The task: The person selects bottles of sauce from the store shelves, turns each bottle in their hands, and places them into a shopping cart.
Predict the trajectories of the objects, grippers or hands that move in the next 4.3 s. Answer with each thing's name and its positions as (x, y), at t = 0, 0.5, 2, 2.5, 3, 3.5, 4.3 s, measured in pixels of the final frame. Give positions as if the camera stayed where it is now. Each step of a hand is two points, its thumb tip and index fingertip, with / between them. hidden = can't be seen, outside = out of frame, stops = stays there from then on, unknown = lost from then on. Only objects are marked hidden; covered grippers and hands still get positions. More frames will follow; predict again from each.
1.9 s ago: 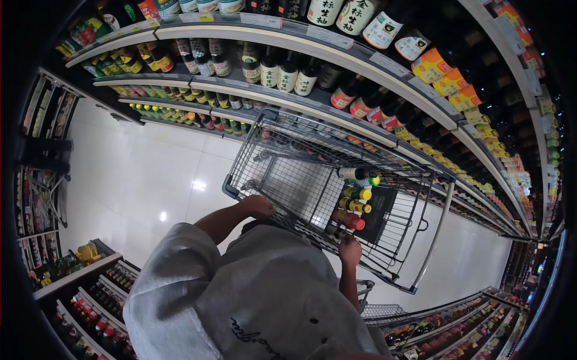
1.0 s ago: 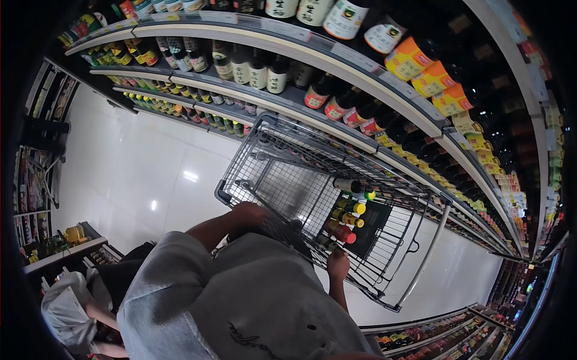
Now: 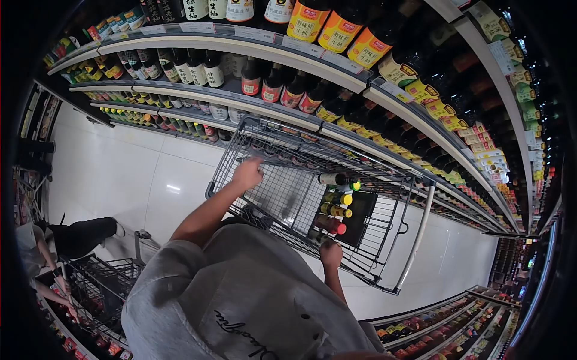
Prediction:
metal shopping cart: (314, 202) (314, 201) (318, 197) (320, 202) (335, 210) (352, 214) (352, 214)
dark sauce bottle with red label: (292, 93) (292, 93) (292, 93) (294, 94) (300, 99) (325, 196) (352, 240)
left hand: (260, 171)/(262, 161) (281, 78)/(273, 83) (290, 90)/(286, 77) (305, 80)/(301, 82) (307, 105)/(307, 94) (338, 197)/(338, 187) (388, 217)/(383, 219)
right hand: (325, 243)/(326, 243) (328, 243)/(330, 245) (331, 244)/(331, 246) (332, 246)/(332, 248) (332, 247)/(332, 249) (324, 235)/(319, 232) (369, 274)/(344, 257)

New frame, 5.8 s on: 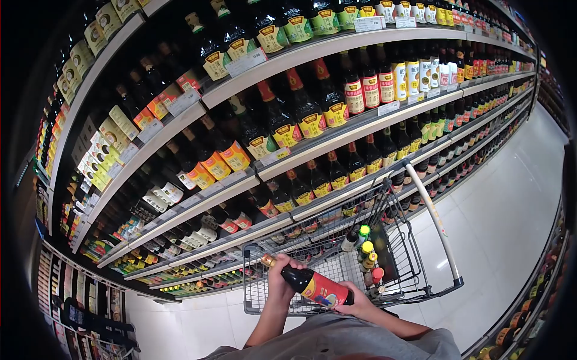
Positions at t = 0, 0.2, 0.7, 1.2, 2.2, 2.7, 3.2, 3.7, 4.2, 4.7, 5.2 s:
metal shopping cart: (343, 256) (343, 256) (343, 256) (343, 256) (343, 256) (343, 256) (361, 260) (369, 262) stops
dark sauce bottle with red label: (313, 285) (312, 287) (314, 288) (312, 291) (326, 287) (342, 284) (342, 271) (350, 254) (357, 247) stops
left hand: (287, 258)/(285, 259) (286, 260)/(283, 262) (277, 267)/(278, 270) (273, 272)/(276, 277) (294, 272)/(301, 267) (342, 290)/(340, 276) (344, 277)/(343, 267) (353, 258)/(351, 251) (360, 253)/(359, 246) (358, 247)/(356, 239) (358, 234)/(356, 227)
right hand: (335, 309)/(335, 289) (333, 312)/(340, 284) (341, 307)/(343, 283) (347, 295)/(335, 286) (345, 308)/(350, 281) (362, 289)/(352, 281) (360, 300)/(361, 291) stops

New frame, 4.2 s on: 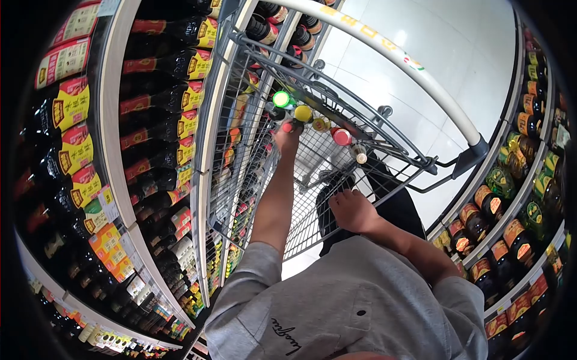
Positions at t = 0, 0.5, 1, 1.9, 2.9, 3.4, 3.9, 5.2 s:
metal shopping cart: (325, 144) (324, 144) (322, 144) (320, 145) (307, 158) (281, 172) (283, 160) (330, 84)
dark sauce bottle with red label: (291, 125) (289, 123) (320, 55) stops
dark bottle with white label and gray cap: (277, 112) (277, 112) (270, 110) (274, 113) (303, 48) stops
left hand: (302, 128)/(292, 120) (293, 125)/(282, 118) (278, 112)/(270, 105) (277, 118)/(268, 106) (286, 141)/(288, 136) (258, 262)/(245, 263) (274, 250)/(270, 252) (155, 128)/(155, 128)
right hand: (340, 210)/(338, 203) (338, 211)/(338, 203) (338, 211)/(339, 204) (339, 212)/(339, 206) (339, 213)/(339, 208) (342, 208)/(343, 199) (362, 179)/(360, 171) (403, 101)/(400, 94)

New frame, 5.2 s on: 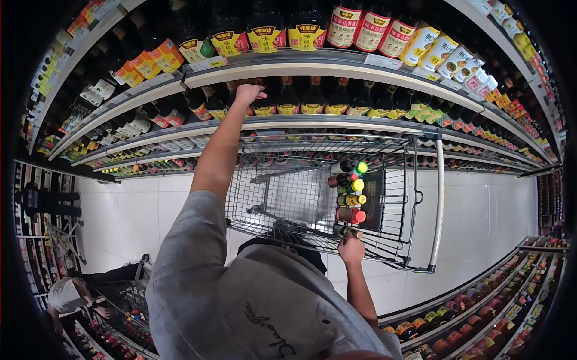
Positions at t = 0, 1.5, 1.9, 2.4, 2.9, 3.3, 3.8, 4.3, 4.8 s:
wide sauce bottle with yellow label: (263, 100) (266, 198) (263, 200) (262, 212) (261, 216) (262, 222) (269, 222) (271, 225) (275, 229)
left hand: (264, 86)/(262, 83) (244, 162)/(245, 164) (236, 164)/(236, 167) (233, 170)/(233, 177) (231, 176)/(230, 181) (232, 183)/(232, 189) (238, 190)/(235, 190) (240, 197)/(236, 200) (243, 219)/(239, 219)
right hand: (343, 241)/(346, 238) (290, 205)/(272, 206) (280, 219)/(282, 208) (262, 242)/(271, 223) (261, 246)/(268, 228) (265, 248)/(279, 226) (298, 229)/(286, 223) (299, 231)/(286, 225) (302, 228)/(288, 220)

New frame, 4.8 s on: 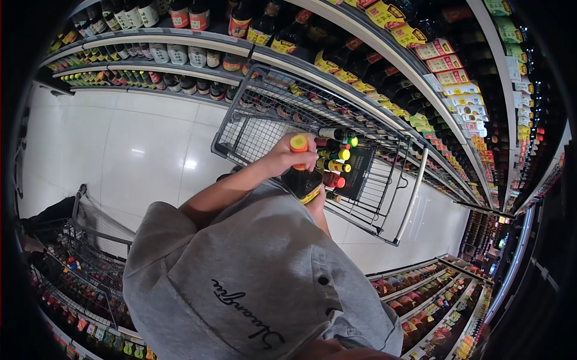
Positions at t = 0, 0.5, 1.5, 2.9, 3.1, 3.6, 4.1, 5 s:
metal shopping cart: (323, 153) (323, 153) (323, 153) (323, 153) (323, 153) (323, 153) (329, 156) (361, 168)
wide sauce bottle with yellow label: (302, 175) (311, 177) (341, 178) (406, 188) (408, 191) (403, 188) (415, 186) (415, 186)
left hand: (314, 158)/(307, 157) (335, 164)/(320, 167) (352, 163)/(345, 165) (331, 168)/(335, 171) (332, 165)/(335, 169) (333, 158)/(341, 155) (255, 154)/(251, 154) (265, 166)/(256, 167)
right hand: (319, 180)/(305, 169) (316, 174)/(305, 174) (327, 188)/(315, 179) (318, 166)/(311, 161) (325, 165)/(322, 160) (324, 159)/(321, 155) (338, 175)/(335, 175) (363, 209)/(364, 206)

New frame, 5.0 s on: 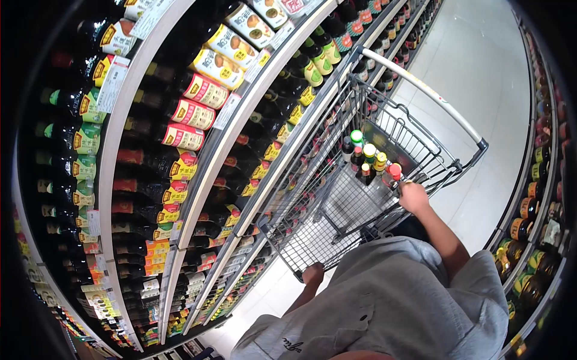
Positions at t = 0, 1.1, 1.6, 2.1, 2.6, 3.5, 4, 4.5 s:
metal shopping cart: (361, 175) (383, 126) (397, 116) (394, 110) (392, 111) (386, 113) stops
sauce bottle with green label and cap: (329, 50) (329, 50) (329, 50) (329, 50) (326, 54) (383, 88) (391, 103) (407, 102)
left hand: (320, 264)/(321, 267) (364, 210)/(364, 213) (376, 188)/(376, 191) (381, 179)/(380, 180) (380, 180)/(379, 180) (382, 113)/(388, 101) (383, 126)/(406, 107) (401, 121)/(427, 100)
right hand: (405, 196)/(405, 190) (436, 127)/(436, 126) (441, 108)/(440, 108) (336, 38)/(332, 34) (316, 39)/(318, 37) (354, 55)/(362, 55) (364, 62)/(370, 61) (385, 51)/(378, 65)

